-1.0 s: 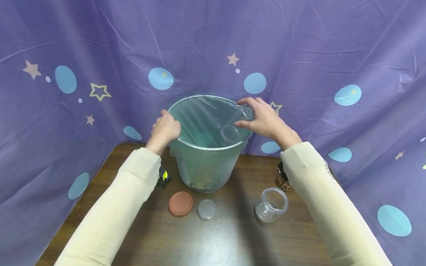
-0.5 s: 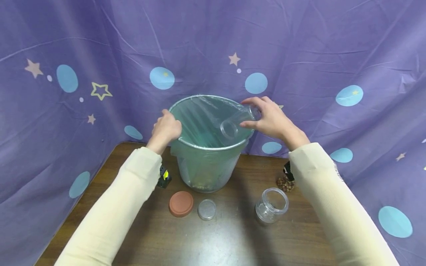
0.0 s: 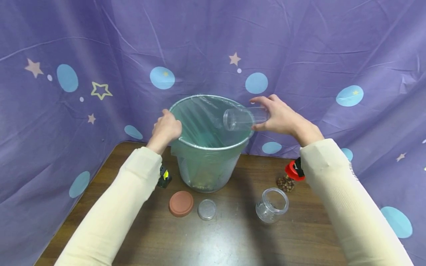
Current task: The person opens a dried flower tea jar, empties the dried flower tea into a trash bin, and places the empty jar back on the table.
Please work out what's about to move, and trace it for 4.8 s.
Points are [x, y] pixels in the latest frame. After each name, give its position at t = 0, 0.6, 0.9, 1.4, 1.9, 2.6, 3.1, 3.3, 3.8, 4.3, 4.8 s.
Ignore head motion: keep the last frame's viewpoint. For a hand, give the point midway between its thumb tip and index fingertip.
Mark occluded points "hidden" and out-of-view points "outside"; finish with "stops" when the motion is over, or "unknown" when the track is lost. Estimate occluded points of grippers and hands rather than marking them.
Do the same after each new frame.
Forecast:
tall empty clear plastic jar: [245, 118] [248, 117] [249, 118] [250, 118] [262, 118] [268, 124] [270, 131] [272, 135] [271, 144] [269, 152] [268, 159]
right hand: [246, 115] [247, 119] [247, 118] [244, 117] [254, 116] [260, 120] [264, 127] [265, 130] [264, 138] [263, 147] [263, 154]

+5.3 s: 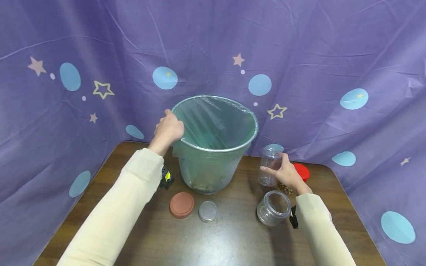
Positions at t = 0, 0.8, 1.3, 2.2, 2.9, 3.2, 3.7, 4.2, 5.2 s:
tall empty clear plastic jar: [270, 167] [271, 172] [267, 176] [265, 178] stops
right hand: [265, 161] [267, 166] [264, 169] [262, 173] [263, 176] [262, 178] [263, 176] [263, 176] [264, 170]

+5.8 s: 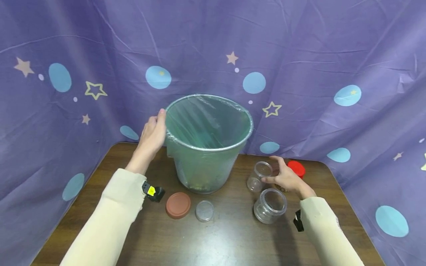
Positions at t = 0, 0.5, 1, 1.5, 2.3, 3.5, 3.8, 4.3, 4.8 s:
left hand: [156, 113] [148, 126] [147, 150] [158, 162] [186, 184] [224, 194] [229, 195] [234, 195] [233, 195]
right hand: [262, 168] [264, 166] [268, 163] [271, 164] [279, 164] [295, 174] [294, 176] [285, 177] [283, 178]

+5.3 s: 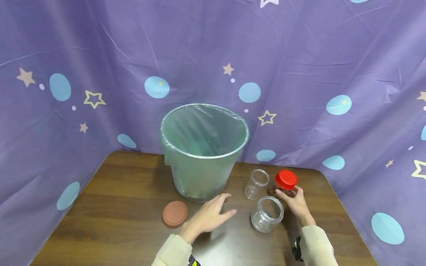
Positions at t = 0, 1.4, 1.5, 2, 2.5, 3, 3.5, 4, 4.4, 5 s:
clear jar of dried flower tea: [282, 188] [288, 198] [288, 198] [288, 194] [289, 184] [282, 177] [267, 181] [257, 192] [251, 199] [246, 208]
red jar lid: [286, 180] [292, 189] [291, 189] [286, 182] [284, 172] [272, 169] [255, 174] [242, 188] [236, 196] [231, 201]
left hand: [228, 202] [225, 198] [224, 197] [227, 196] [231, 193] [232, 193] [233, 193] [232, 191] [232, 196] [230, 200]
right hand: [277, 188] [277, 197] [277, 197] [279, 195] [280, 185] [272, 180] [258, 183] [247, 193] [240, 201] [234, 211]

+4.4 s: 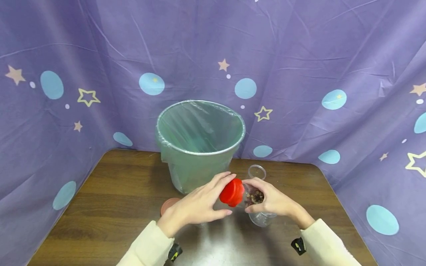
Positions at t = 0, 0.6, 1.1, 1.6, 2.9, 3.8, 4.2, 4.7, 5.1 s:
clear jar of dried flower tea: [248, 195] [243, 203] [238, 209] [235, 209] [230, 205] [230, 203] [240, 201] [242, 204] [241, 208]
red jar lid: [232, 192] [228, 197] [225, 202] [225, 204] [221, 198] [217, 195] [225, 191] [226, 196] [225, 202]
left hand: [229, 193] [227, 196] [226, 202] [223, 204] [219, 194] [217, 190] [220, 190] [227, 198] [225, 203]
right hand: [237, 197] [232, 208] [229, 215] [226, 215] [222, 208] [225, 203] [231, 201] [233, 205] [231, 211]

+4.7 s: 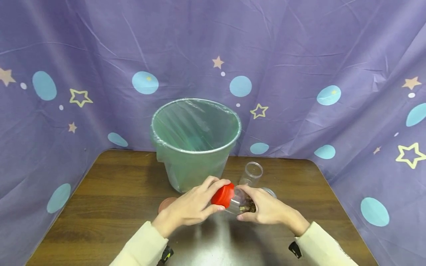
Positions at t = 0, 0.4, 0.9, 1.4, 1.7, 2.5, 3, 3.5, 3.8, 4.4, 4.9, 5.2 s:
clear jar of dried flower tea: [240, 202] [238, 206] [235, 202] [232, 200] [231, 198] [239, 198] [239, 199] stops
left hand: [224, 196] [222, 201] [221, 193] [218, 187] [216, 185] [220, 197] [220, 196] [219, 193] [218, 191] [216, 187] [216, 194] [218, 197]

